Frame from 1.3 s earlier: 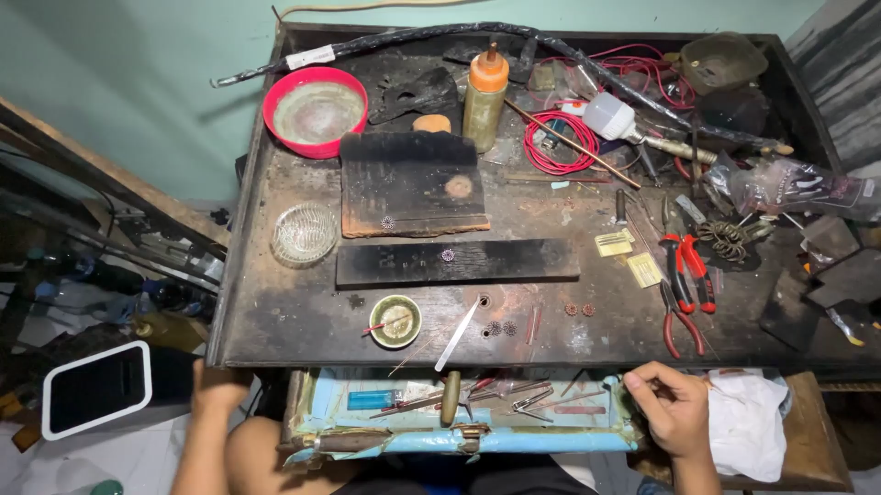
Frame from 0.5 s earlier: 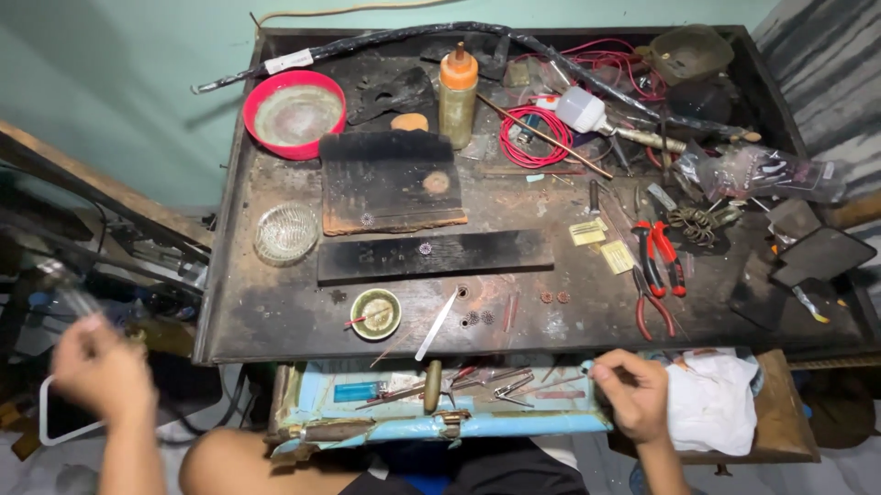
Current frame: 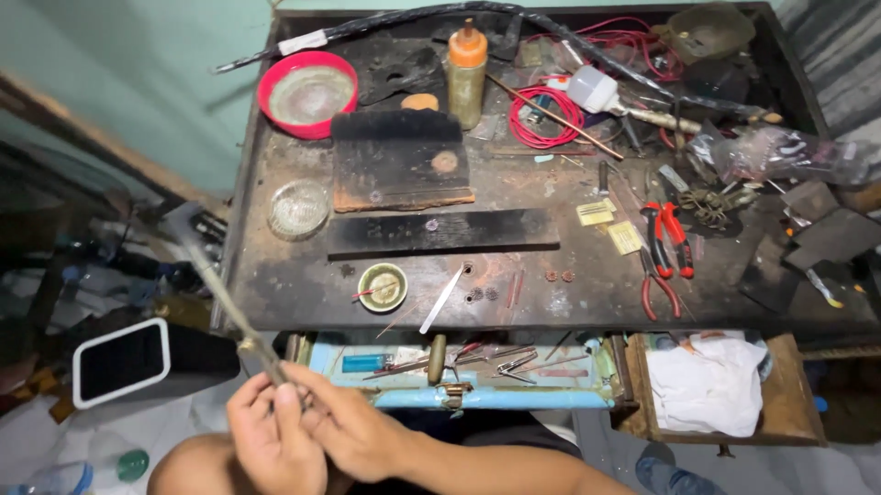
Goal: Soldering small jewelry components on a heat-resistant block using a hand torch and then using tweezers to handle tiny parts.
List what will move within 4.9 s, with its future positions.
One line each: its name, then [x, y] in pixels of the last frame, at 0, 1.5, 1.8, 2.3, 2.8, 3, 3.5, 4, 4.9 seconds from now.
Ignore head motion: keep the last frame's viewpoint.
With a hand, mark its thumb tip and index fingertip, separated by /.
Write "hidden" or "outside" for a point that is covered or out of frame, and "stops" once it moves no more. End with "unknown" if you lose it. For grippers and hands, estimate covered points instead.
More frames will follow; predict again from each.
metal hand torch: [234, 316] [478, 335] [465, 337] [435, 326] [389, 304] [388, 301] [394, 303] [394, 300] [398, 296]
blue lighter: [363, 363] [453, 296] [442, 286] hidden hidden hidden hidden hidden hidden
steel tweezers: [442, 298] [442, 298] [442, 298] [442, 298] [442, 298] [442, 298] [447, 303] [488, 249] [474, 256]
left hand: [281, 391]/[268, 376] [448, 274]/[466, 304] [436, 262]/[454, 290] [411, 389]/[400, 363] [381, 361]/[381, 337] [381, 361]/[382, 336] [389, 355]/[388, 338] [391, 354]/[389, 339] [392, 349]/[393, 333]
right hand: [306, 417]/[282, 366] [458, 428]/[489, 365] [445, 431]/[475, 367] [423, 412]/[448, 348] [431, 358]/[427, 315] [431, 341]/[425, 320] [427, 332]/[450, 337] [491, 267]/[489, 260] [480, 274]/[477, 268]

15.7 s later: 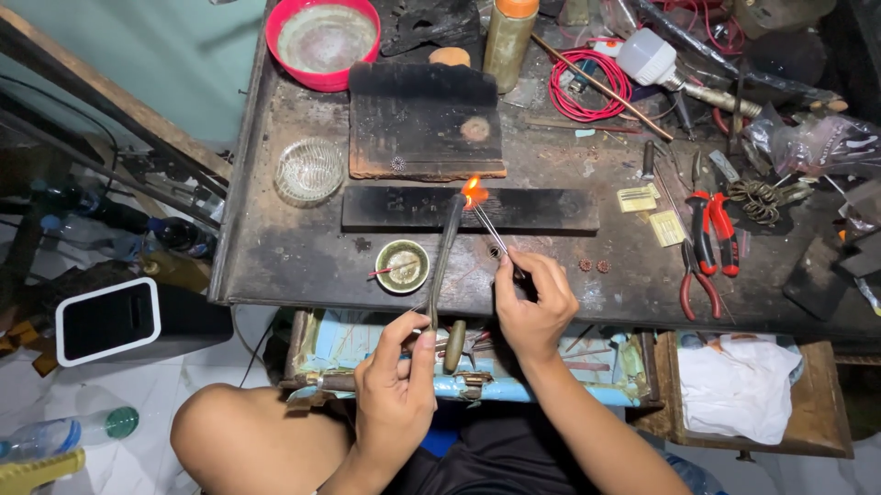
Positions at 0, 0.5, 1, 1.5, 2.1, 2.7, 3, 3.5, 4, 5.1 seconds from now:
metal hand torch: [435, 282] [435, 284] [436, 283] [434, 283] [436, 283] [436, 284] [436, 283] [434, 281] [431, 275] [110, 207]
left hand: [428, 342]/[429, 323] [425, 345]/[429, 327] [426, 342]/[427, 323] [425, 345]/[429, 326] [426, 343]/[429, 325] [427, 347]/[430, 328] [427, 345]/[430, 326] [426, 341]/[429, 323] [419, 332]/[420, 315] [88, 189]/[63, 161]

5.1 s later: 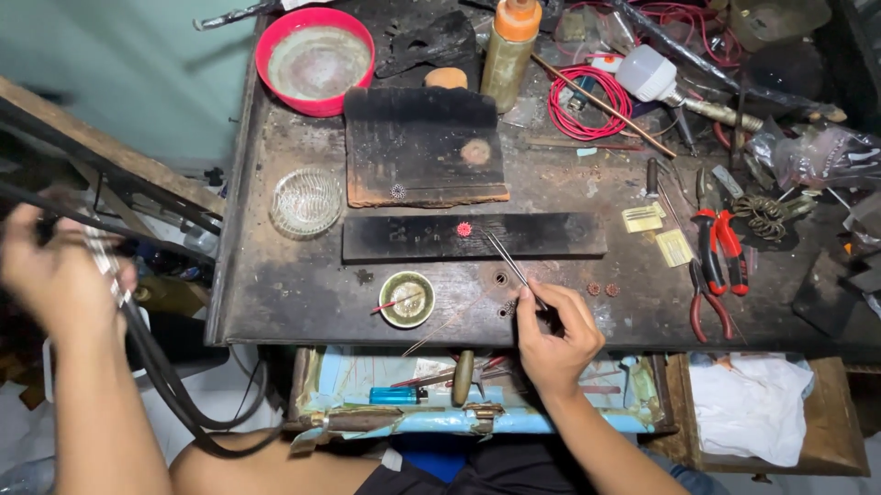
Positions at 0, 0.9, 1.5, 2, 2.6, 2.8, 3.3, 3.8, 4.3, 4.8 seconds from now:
steel tweezers: [512, 265] [527, 347] [412, 216] [415, 223] [416, 224] [416, 223] [418, 222] [419, 213] [390, 182] [390, 178]
small flower-shaped jewelry piece: [464, 228] [464, 228] [464, 228] [464, 228] [464, 228] [464, 228] [463, 223] [461, 214] [428, 176] [427, 169]
left hand: [72, 230]/[44, 202] [509, 386]/[507, 363] [382, 230]/[397, 216] [398, 232]/[398, 228] [402, 235]/[404, 233] [404, 233]/[405, 231] [407, 230]/[411, 233] [408, 218]/[410, 219] [384, 184]/[385, 186] [384, 178]/[386, 180]
right hand: [529, 288]/[529, 285] [524, 358]/[531, 371] [625, 277]/[622, 286] [645, 265]/[637, 274] [639, 268]/[630, 277] [636, 267]/[629, 278] [618, 271]/[609, 277] [565, 268]/[558, 267] [562, 268]/[553, 270] [584, 275]/[552, 289]

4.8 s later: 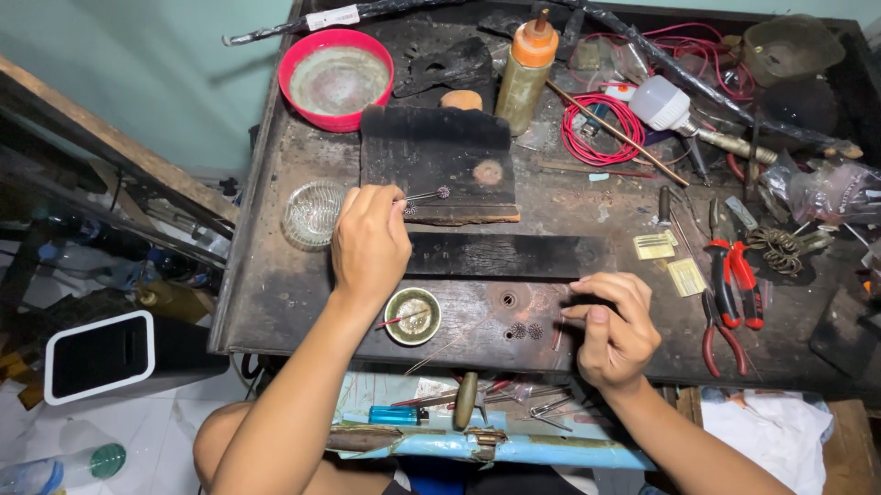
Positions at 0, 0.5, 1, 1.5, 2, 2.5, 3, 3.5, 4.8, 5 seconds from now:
steel tweezers: [407, 199] [411, 193] [385, 248] [320, 307] [327, 316] stops
small copper jewelry ring: [606, 317] [606, 317] [606, 317] [606, 317] [575, 311] [502, 303] [500, 310] [496, 307] stops
small green flux cup: [412, 316] [412, 316] [412, 316] [412, 316] [412, 316] [438, 316] [455, 316] stops
thin red flux brush: [396, 320] [396, 320] [396, 320] [396, 320] [396, 320] [396, 320] [396, 320] [425, 305] stops
left hand: [400, 198]/[401, 200] [401, 195]/[403, 195] [372, 249]/[372, 249] [302, 310]/[307, 306] [410, 347]/[383, 289] [448, 348]/[426, 295] [462, 347]/[442, 294] [421, 326]/[419, 320] [415, 319]/[421, 320] [417, 320]/[421, 320]
right hand: [600, 306]/[566, 318] [671, 282]/[633, 270] [629, 299]/[627, 287] [612, 330]/[597, 305] [574, 323]/[569, 306] [499, 306]/[496, 289] [496, 311]/[493, 299] [494, 308]/[492, 297] [491, 314]/[489, 303] [490, 314]/[488, 302]

